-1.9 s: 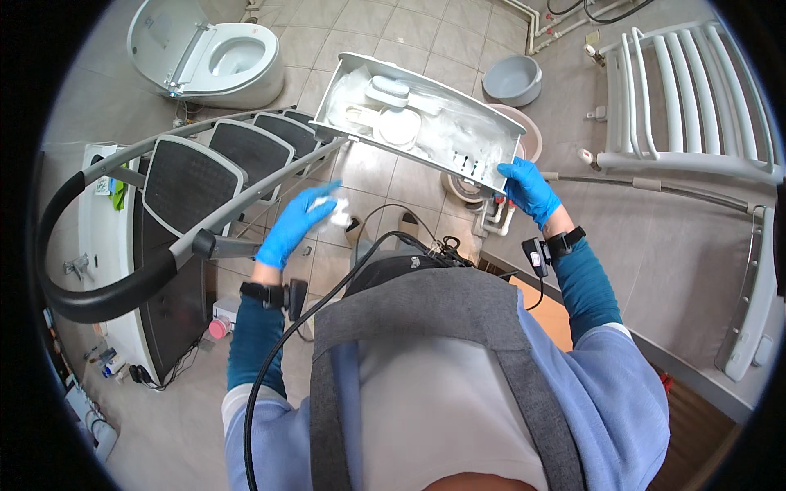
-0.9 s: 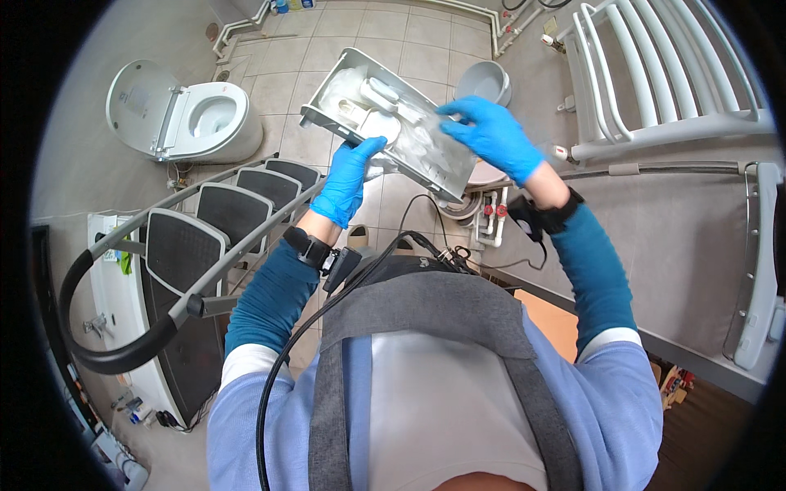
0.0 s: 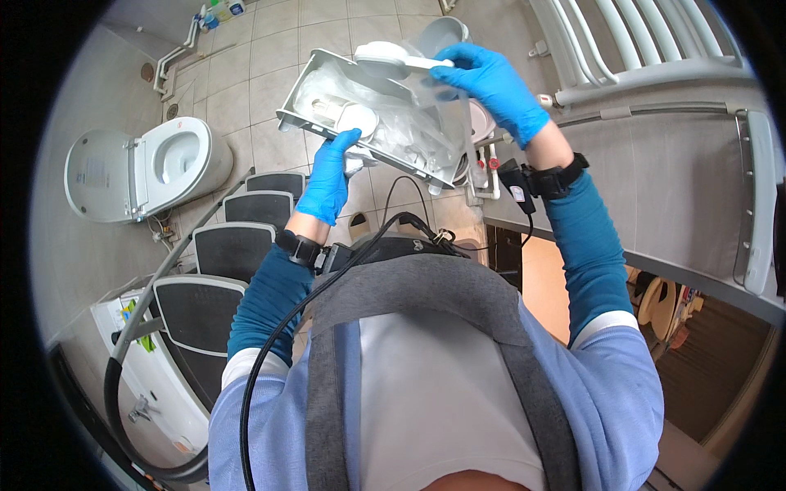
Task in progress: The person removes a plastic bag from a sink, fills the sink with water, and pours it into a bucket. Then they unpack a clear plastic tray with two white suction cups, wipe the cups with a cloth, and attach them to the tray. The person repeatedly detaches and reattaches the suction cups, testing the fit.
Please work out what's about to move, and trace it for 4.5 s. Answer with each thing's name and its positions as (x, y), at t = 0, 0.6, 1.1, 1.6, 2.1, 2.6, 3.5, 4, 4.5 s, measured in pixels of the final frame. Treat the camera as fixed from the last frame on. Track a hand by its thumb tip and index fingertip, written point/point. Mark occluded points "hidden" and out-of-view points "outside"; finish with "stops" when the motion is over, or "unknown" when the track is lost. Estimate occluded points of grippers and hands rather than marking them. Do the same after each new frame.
white plastic tray with clear liner: (375, 119) (399, 122) (412, 126) (404, 116) (399, 87) (427, 63) (444, 83) (476, 51) (482, 46)
white suction cup mount: (388, 59) (392, 88) (389, 91) (540, 121) (569, 155) (555, 161) (548, 152) (547, 148) (529, 121)
white suction cup mount: (355, 120) (380, 121) (387, 121) (372, 107) (360, 61) hidden hidden (446, 25) (458, 42)
crumpled white wipe: (357, 160) (373, 162) (377, 161) (353, 144) (337, 98) (366, 39) (392, 56) (421, 60) (464, 90)
left hand: (357, 130)/(363, 126) (377, 131)/(382, 127) (384, 134)/(388, 126) (358, 113)/(367, 114) (341, 55)/(359, 56) (396, 1)/(409, 14) (432, 18)/(434, 36) (434, 15)/(441, 24) (466, 53)/(469, 59)
right hand: (431, 70)/(426, 67) (411, 110)/(414, 90) (440, 69)/(423, 57) (592, 134)/(584, 118) (593, 141)/(575, 129) (572, 139)/(543, 116) (556, 135)/(534, 110) (559, 122)/(540, 114) (558, 97)/(534, 91)

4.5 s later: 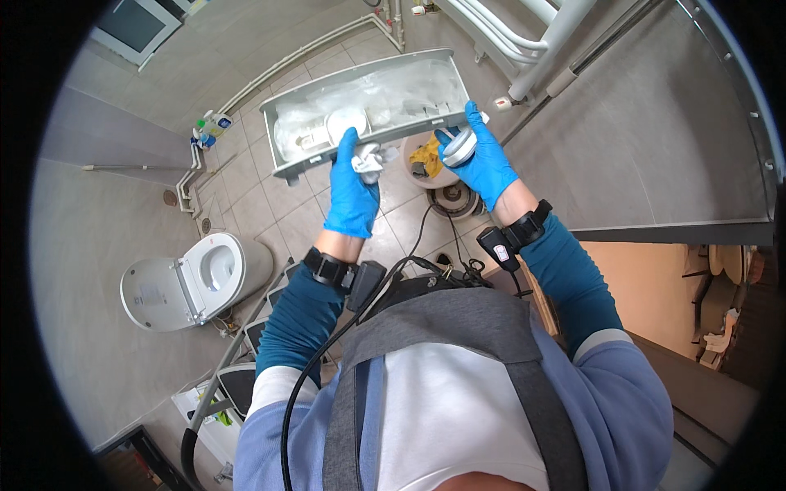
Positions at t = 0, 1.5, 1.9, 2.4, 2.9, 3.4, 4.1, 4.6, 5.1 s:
white plastic tray with clear liner: (366, 113) (384, 181) (374, 132) (398, 130) (411, 134) (390, 111) (338, 95) (324, 92) (310, 83)
white suction cup mount: (461, 146) (483, 134) (463, 161) (474, 175) (476, 167) (452, 140) (397, 125) (380, 116) (364, 104)
white suction cup mount: (344, 124) (393, 195) (393, 136) (420, 137) (427, 139) (402, 118) (356, 101) (340, 96) (324, 84)
crumpled white wipe: (370, 162) hidden (342, 201) (358, 197) (343, 132) (301, 93) (258, 55) (257, 98) (258, 135)
left hand: (348, 132)/(362, 131) (344, 187)/(360, 177) (343, 154)/(352, 145) (359, 152)/(354, 137) (380, 90)/(390, 76) (356, 76)/(363, 63) (255, 29)/(262, 26) (154, 102)/(145, 101) (261, 102)/(267, 97)
right hand: (468, 106)/(455, 112) (473, 102)/(464, 108) (435, 145)/(433, 143) (445, 166)/(437, 155) (452, 168)/(447, 156) (427, 145)/(424, 136) (375, 122)/(378, 120) (357, 114)/(361, 114) (341, 99)/(344, 102)

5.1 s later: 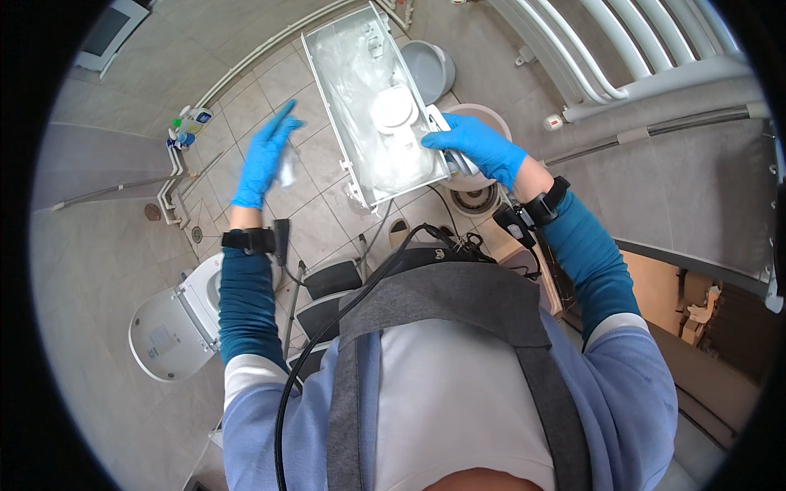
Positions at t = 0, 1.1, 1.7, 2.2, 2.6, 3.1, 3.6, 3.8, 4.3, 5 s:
white plastic tray with clear liner: (372, 108) (342, 126) (350, 132) (356, 135) (355, 143) (363, 172) (343, 184) (349, 181) (311, 139) (352, 121)
white suction cup mount: (451, 146) (503, 117) (505, 131) (476, 135) (455, 140) (370, 110) (312, 177) (320, 157) (366, 94) (436, 92)
white suction cup mount: (393, 112) hidden (344, 124) (367, 133) (365, 135) hidden hidden hidden (322, 122) (379, 114)
crumpled white wipe: (287, 167) hidden hidden (364, 237) (353, 246) hidden hidden hidden (358, 235) (401, 220)
left hand: (288, 123)/(291, 112) (312, 160)/(322, 142) (324, 160)/(332, 139) (322, 167)/(330, 159) (320, 170)/(332, 161) (326, 163)/(343, 148) (306, 187)/(326, 170) (301, 181)/(326, 164) (303, 166)/(313, 145) (368, 153)/(334, 132)
right hand: (424, 139)/(418, 136) (513, 61)/(453, 88) (497, 144)/(478, 115) (483, 141)/(462, 104) (459, 172)/(416, 104) (397, 183)/(337, 83) (366, 249)/(290, 139) (366, 241)/(299, 105) (376, 158)/(370, 84) (436, 127)/(429, 93)

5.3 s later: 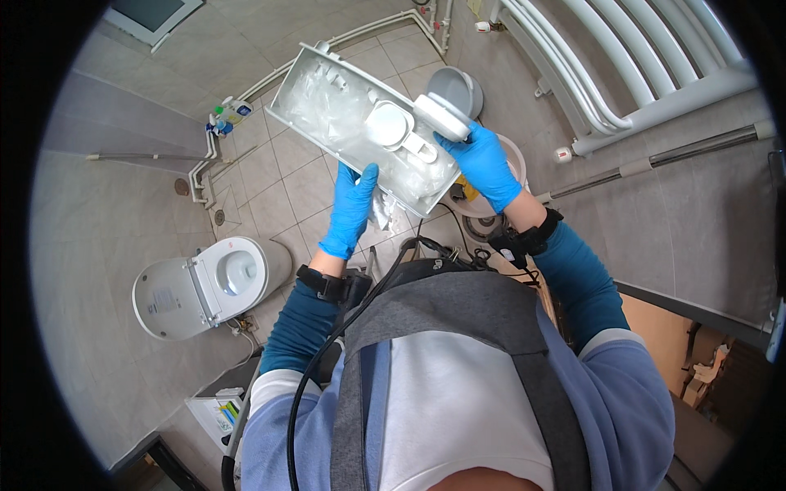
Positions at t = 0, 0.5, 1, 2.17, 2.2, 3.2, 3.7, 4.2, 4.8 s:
white plastic tray with clear liner: (365, 129) (424, 120) (395, 123) (377, 195) (375, 195) (407, 184) (436, 204) (423, 197) (406, 195)
white suction cup mount: (442, 117) (524, 108) (477, 79) (416, 123) (414, 124) (457, 111) (499, 110) (495, 137) (485, 164)
white suction cup mount: (391, 126) (455, 120) (422, 118) (400, 177) (398, 177) (295, 269) (273, 253) (316, 257) (345, 249)
crumpled white wipe: (382, 210) (285, 202) (318, 345) (360, 415) stops
left hand: (370, 163)/(359, 144) (261, 196)/(273, 172) (319, 352)/(302, 344) (411, 192)/(370, 161) (409, 195)/(368, 162) (311, 285)/(259, 236) (300, 269)/(263, 241) (352, 261)/(296, 235) (373, 251)/(321, 239)
right hand: (436, 140)/(437, 110) (499, 128)/(500, 117) (466, 111)/(454, 100) (430, 147)/(415, 134) (428, 147)/(413, 135) (453, 120)/(427, 108) (488, 125)/(452, 110) (480, 129)/(450, 115) (465, 135)/(447, 129)

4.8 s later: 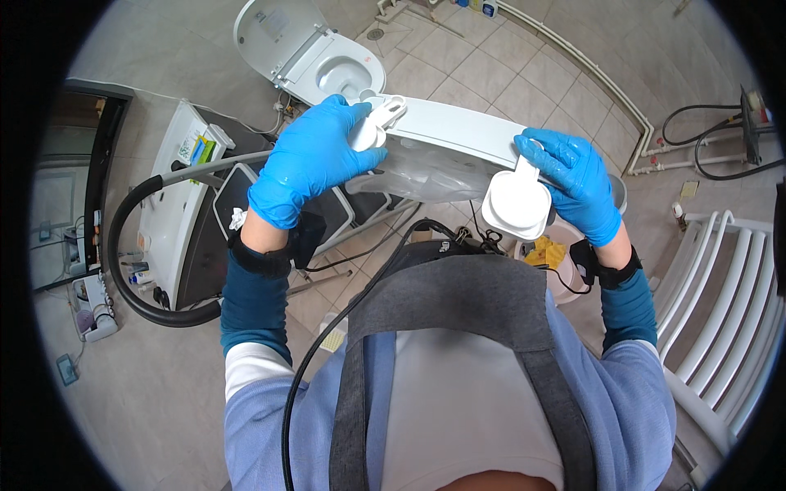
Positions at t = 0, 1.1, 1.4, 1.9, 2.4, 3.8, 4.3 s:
white plastic tray with clear liner: (442, 147) (440, 165) (441, 164) (440, 158) (444, 161) (439, 163) (443, 169)
white suction cup mount: (517, 203) (509, 212) (509, 212) (505, 208) (512, 215) (526, 196) (549, 163)
white suction cup mount: (370, 129) (371, 144) (369, 147) (367, 133) (364, 144) (358, 156) (361, 128)
left hand: (380, 150)/(367, 109) (387, 169)/(370, 129) (383, 172)/(367, 130) (385, 151)/(366, 126) (379, 168)/(364, 129) (357, 205)/(364, 124) (362, 155)/(381, 110)
right hand: (533, 172)/(519, 142) (521, 184)/(509, 154) (520, 186)/(510, 155) (520, 179)/(507, 150) (523, 183)/(513, 154) (525, 174)/(516, 140) (534, 163)/(525, 132)

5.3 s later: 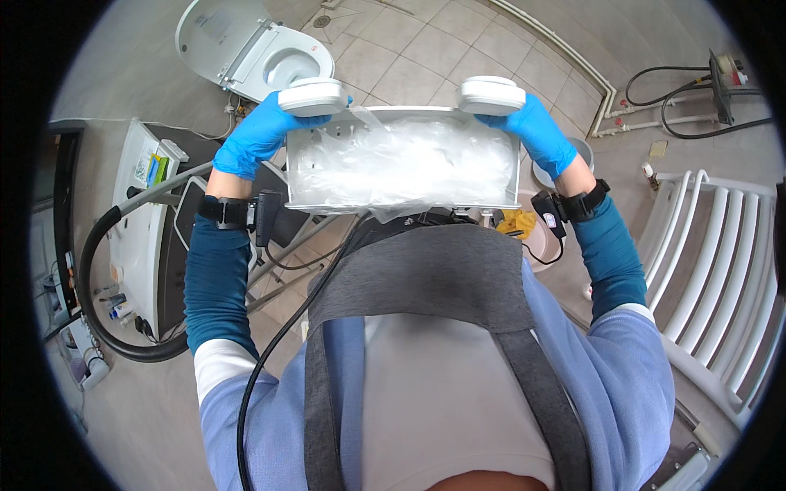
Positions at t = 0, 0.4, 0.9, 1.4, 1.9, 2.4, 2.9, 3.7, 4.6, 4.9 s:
white plastic tray with clear liner: (403, 160) (403, 148) (404, 154) (380, 152) (368, 173) (366, 172) (384, 169) (378, 190) (343, 172) (331, 193)
white suction cup mount: (491, 96) (483, 67) (475, 80) (442, 43) (337, 47) (296, 69) (296, 88) (273, 119) (283, 104) (265, 133)
white suction cup mount: (313, 97) (308, 79) (303, 104) (282, 134) (267, 214) (257, 242) (310, 254) (328, 273) (292, 245) (279, 272)
left hand: (325, 120)/(333, 95) (323, 110)/(328, 83) (308, 123)/(312, 100) (292, 154)/(290, 134) (288, 228)/(275, 212) (289, 250)/(278, 235) (338, 254)/(323, 245) (354, 275)/(339, 270) (310, 247)/(287, 252) (294, 268)/(270, 287)
right hand: (481, 114)/(472, 99) (474, 96)/(464, 87) (469, 100)/(461, 85) (434, 69)/(421, 52) (350, 73)/(333, 64) (326, 80)/(302, 81) (327, 100)/(310, 103) (306, 129)/(288, 124) (298, 107)/(289, 110) (286, 133)/(281, 130)

